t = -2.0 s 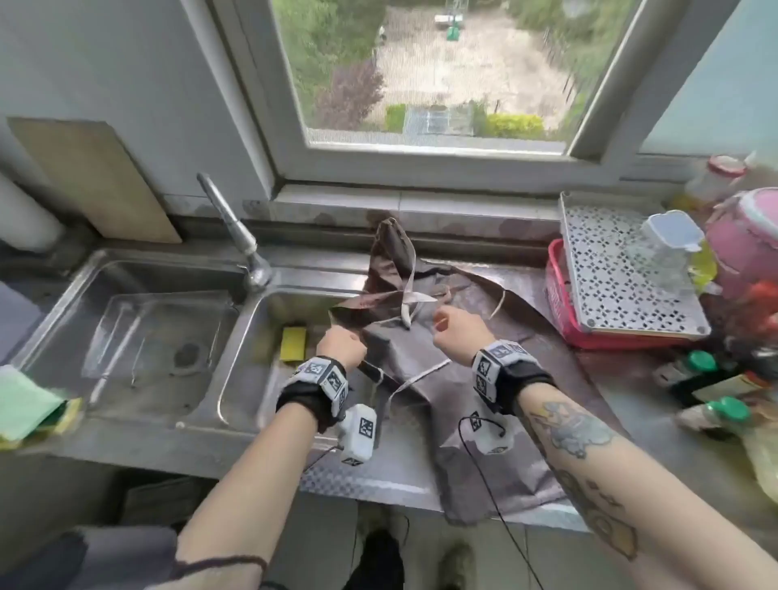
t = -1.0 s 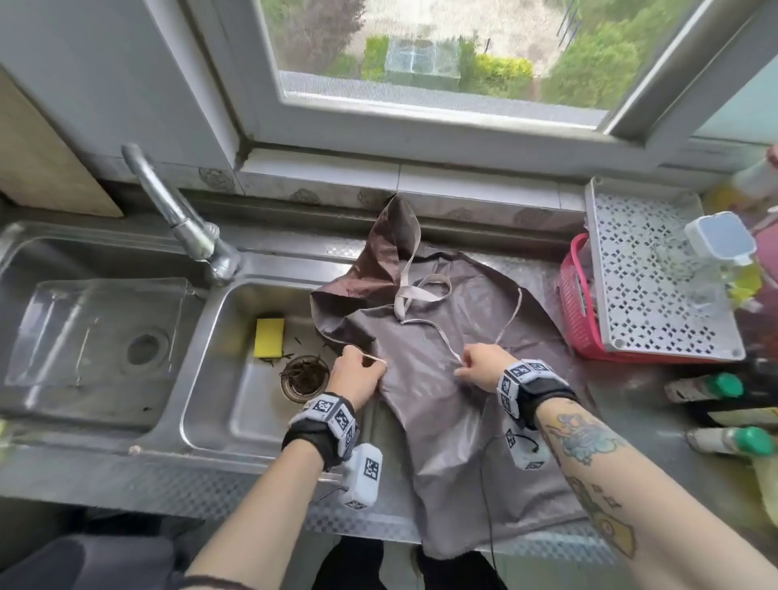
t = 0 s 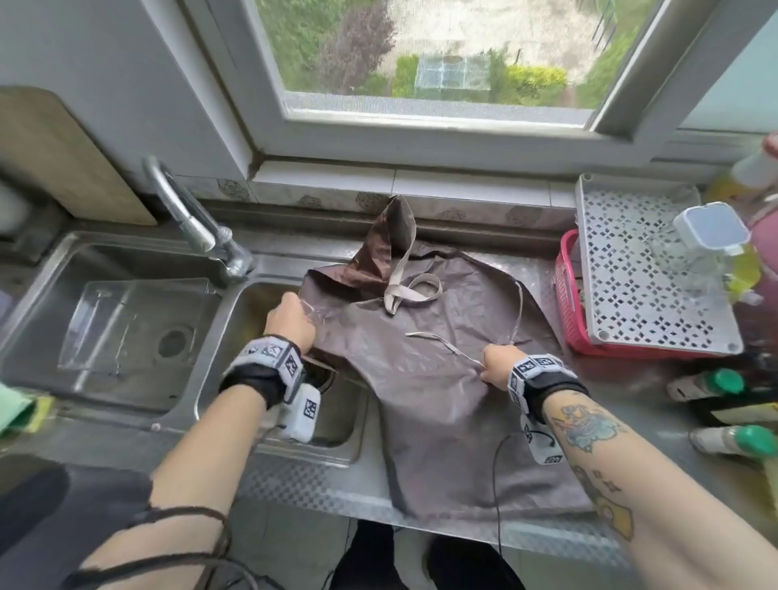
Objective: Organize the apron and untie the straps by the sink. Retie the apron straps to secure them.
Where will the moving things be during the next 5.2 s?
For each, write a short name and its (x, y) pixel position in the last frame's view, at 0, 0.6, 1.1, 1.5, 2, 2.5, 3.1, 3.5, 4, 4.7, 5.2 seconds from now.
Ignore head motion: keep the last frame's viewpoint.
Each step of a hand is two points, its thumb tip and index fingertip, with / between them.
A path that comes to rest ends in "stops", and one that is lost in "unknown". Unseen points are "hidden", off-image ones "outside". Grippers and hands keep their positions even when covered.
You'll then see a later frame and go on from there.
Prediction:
brown apron with beige straps: (438, 380) (435, 380) (455, 389) (448, 396) (451, 391) (458, 381) (444, 376) (452, 375) (452, 375) (445, 376) (447, 389)
left hand: (303, 321)/(301, 315) (311, 293)/(291, 309) (436, 333)/(447, 334) (423, 345)/(430, 349) (453, 329)/(462, 310) (416, 302)/(428, 301) (415, 301)/(411, 319) (408, 311)/(409, 333) (415, 307)/(414, 328) (296, 257)/(304, 262) (394, 325)/(388, 308)
right hand: (480, 371)/(490, 363) (484, 349)/(491, 352) (444, 332)/(435, 326) (445, 347)/(434, 332) (456, 358)/(442, 318) (477, 335)/(490, 348) (434, 344)/(418, 360) (459, 312)/(458, 314) (486, 301)/(495, 313) (574, 257)/(558, 270) (442, 335)/(451, 339)

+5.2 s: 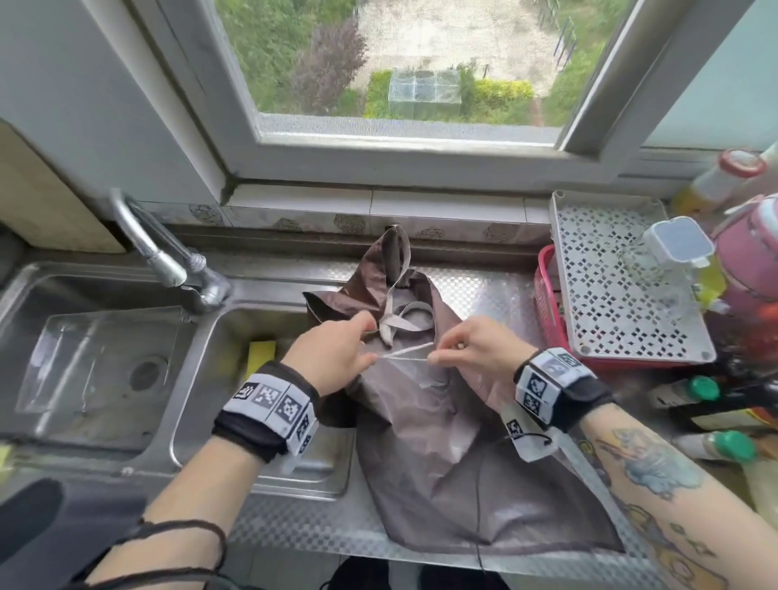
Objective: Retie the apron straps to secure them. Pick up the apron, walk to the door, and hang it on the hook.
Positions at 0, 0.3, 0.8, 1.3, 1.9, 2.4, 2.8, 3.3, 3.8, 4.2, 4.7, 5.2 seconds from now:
brown apron with beige straps: (435, 416) (433, 418) (427, 417) (422, 416) (422, 413) (425, 412) (428, 410) (411, 405) (394, 404) (398, 422) (406, 544) hidden
left hand: (378, 353)/(371, 334) (363, 363)/(361, 362) (388, 319)/(395, 330) (399, 340)/(405, 325) (406, 341)/(390, 344) (399, 341)/(382, 341) (361, 347)/(344, 344) (342, 341)/(346, 342) (329, 329)/(334, 330) (356, 265)/(361, 239) (503, 212)/(465, 258) unknown
right hand: (427, 361)/(437, 363) (443, 348)/(453, 358) (427, 321)/(418, 325) (402, 346)/(389, 329) (405, 325)/(403, 337) (397, 329)/(410, 359) (445, 355)/(449, 366) (390, 317)/(390, 317) (374, 273)/(385, 280) (361, 258)/(368, 262) (592, 212)/(614, 277) unknown

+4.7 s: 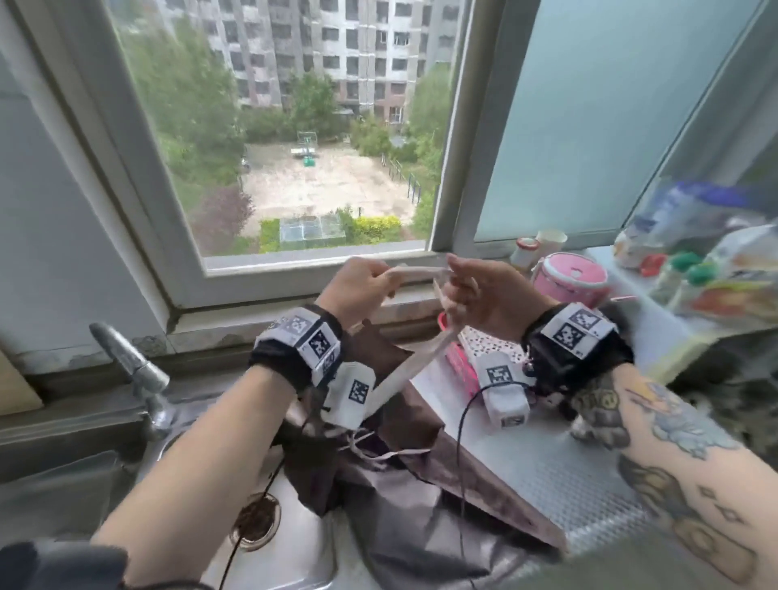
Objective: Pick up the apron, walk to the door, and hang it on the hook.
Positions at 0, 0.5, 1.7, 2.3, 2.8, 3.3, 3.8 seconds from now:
brown apron with beige straps: (407, 480) outside hidden hidden hidden hidden hidden
left hand: (407, 271)/(395, 297) outside unknown
right hand: (442, 257)/(458, 280) outside unknown

